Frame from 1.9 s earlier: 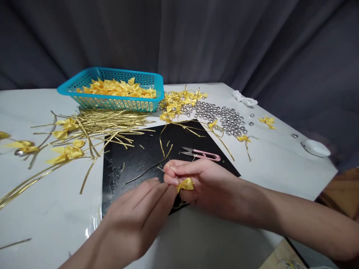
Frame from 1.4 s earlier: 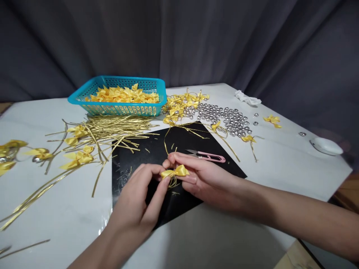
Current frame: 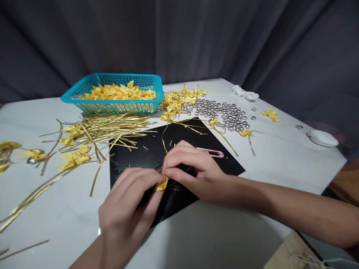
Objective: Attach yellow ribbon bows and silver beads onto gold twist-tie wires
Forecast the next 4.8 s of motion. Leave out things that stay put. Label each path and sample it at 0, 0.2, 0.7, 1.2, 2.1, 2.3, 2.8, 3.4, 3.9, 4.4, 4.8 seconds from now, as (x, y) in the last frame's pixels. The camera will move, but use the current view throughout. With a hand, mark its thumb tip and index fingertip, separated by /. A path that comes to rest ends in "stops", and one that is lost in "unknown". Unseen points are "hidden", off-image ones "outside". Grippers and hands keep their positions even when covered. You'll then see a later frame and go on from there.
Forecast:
yellow ribbon bow with gold twist-tie wire: (163, 184) (163, 183) (169, 183) (172, 185) (166, 181) (167, 186) (164, 186) (165, 178) (166, 179) stops
left hand: (154, 184)/(163, 183) (155, 183)/(162, 185) (159, 184)/(166, 185) (160, 188)/(168, 188) (155, 183)/(160, 187) (156, 188)/(162, 189) (156, 186)/(160, 189) (154, 183)/(160, 181) (156, 182)/(162, 182) stops
right hand: (163, 172)/(163, 181) (160, 171)/(161, 177) (161, 171)/(165, 174) (162, 165)/(165, 171) (170, 181)/(167, 183) (175, 187)/(166, 193) (173, 187)/(163, 190) (170, 182)/(166, 185) (172, 184)/(170, 191) (172, 182)/(173, 191) (172, 181)/(177, 191)

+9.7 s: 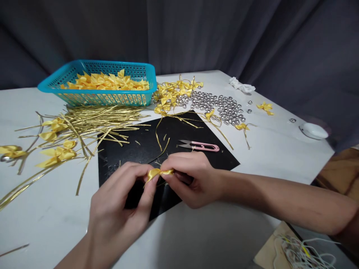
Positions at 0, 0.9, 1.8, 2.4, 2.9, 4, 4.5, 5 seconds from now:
yellow ribbon bow with gold twist-tie wire: (160, 173) (160, 173) (157, 170) (166, 174) (163, 174) (154, 180) (156, 177) (162, 180)
left hand: (149, 176)/(152, 178) (147, 178)/(153, 180) (147, 177)/(153, 177) (153, 181)/(161, 178) (151, 180)/(159, 177) (141, 180)/(149, 181) (143, 180)/(152, 181) (145, 188)/(156, 185)
right hand: (162, 176)/(165, 184) (163, 177)/(169, 187) (160, 174)/(161, 181) (156, 163)/(160, 169) (154, 158)/(156, 168) (159, 182)/(154, 180) (158, 182)/(159, 180) (165, 183)/(164, 185)

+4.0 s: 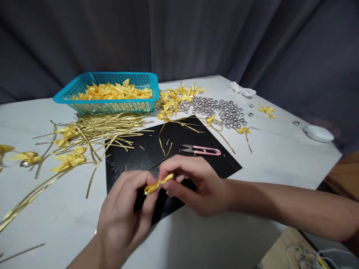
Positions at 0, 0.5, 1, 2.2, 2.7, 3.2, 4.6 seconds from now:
yellow ribbon bow with gold twist-tie wire: (159, 184) (160, 182) (166, 184) (161, 184) (162, 187) (164, 189) (157, 171)
left hand: (146, 184)/(154, 185) (148, 184)/(156, 185) (150, 191)/(160, 189) (151, 171)/(147, 191) (151, 172)/(147, 190) (157, 170)/(155, 192) (159, 175)/(160, 191)
right hand: (163, 186)/(159, 184) (162, 186)/(163, 184) (168, 186)/(168, 189) (152, 188)/(157, 189) (152, 192)/(160, 190) (158, 191)/(162, 193) (163, 171)/(156, 173)

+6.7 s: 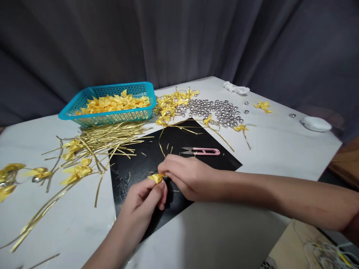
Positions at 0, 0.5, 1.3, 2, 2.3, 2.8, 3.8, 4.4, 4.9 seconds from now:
yellow ribbon bow with gold twist-tie wire: (157, 178) (159, 174) (171, 149) (173, 167) hidden hidden (162, 152) (178, 144) (178, 145)
left hand: (163, 182)/(157, 209) (165, 182)/(157, 206) (161, 187)/(156, 215) (145, 187)/(138, 215) (160, 175)/(153, 206) (170, 148)/(179, 158) (152, 142)/(161, 141) (171, 147)/(169, 146) (170, 150)/(168, 152)
right hand: (167, 174)/(159, 179) (161, 172)/(162, 178) (165, 145)/(170, 152) (165, 178)/(150, 169) (163, 176)/(154, 179) (164, 87)/(166, 98) (168, 110)/(171, 112) (178, 90)/(183, 107) (181, 95)/(180, 112)

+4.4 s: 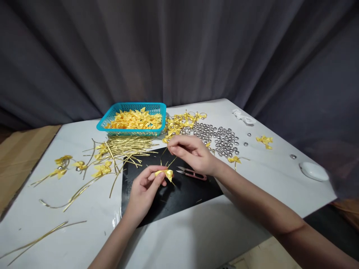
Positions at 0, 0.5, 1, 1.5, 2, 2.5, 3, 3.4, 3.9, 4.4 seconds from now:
yellow ribbon bow with gold twist-tie wire: (165, 175) (165, 175) (172, 195) (164, 189) (152, 168) (145, 169) (149, 168) (148, 174) (143, 175) (136, 174)
left hand: (163, 172)/(164, 169) (162, 175)/(161, 174) (154, 201)/(160, 210) (156, 189)/(151, 196) (144, 172)/(142, 174) (141, 172)/(138, 176) (143, 173)/(139, 175) (140, 176)/(135, 181) (137, 174)/(133, 177) (130, 171)/(127, 176)
right hand: (168, 147)/(170, 156) (171, 147)/(170, 155) (169, 191)/(191, 192) (161, 178)/(171, 178) (150, 174)/(151, 170) (161, 157)/(160, 161) (151, 150)/(152, 170) (137, 159)/(135, 166) (145, 155)/(144, 159) (144, 156)/(143, 154)

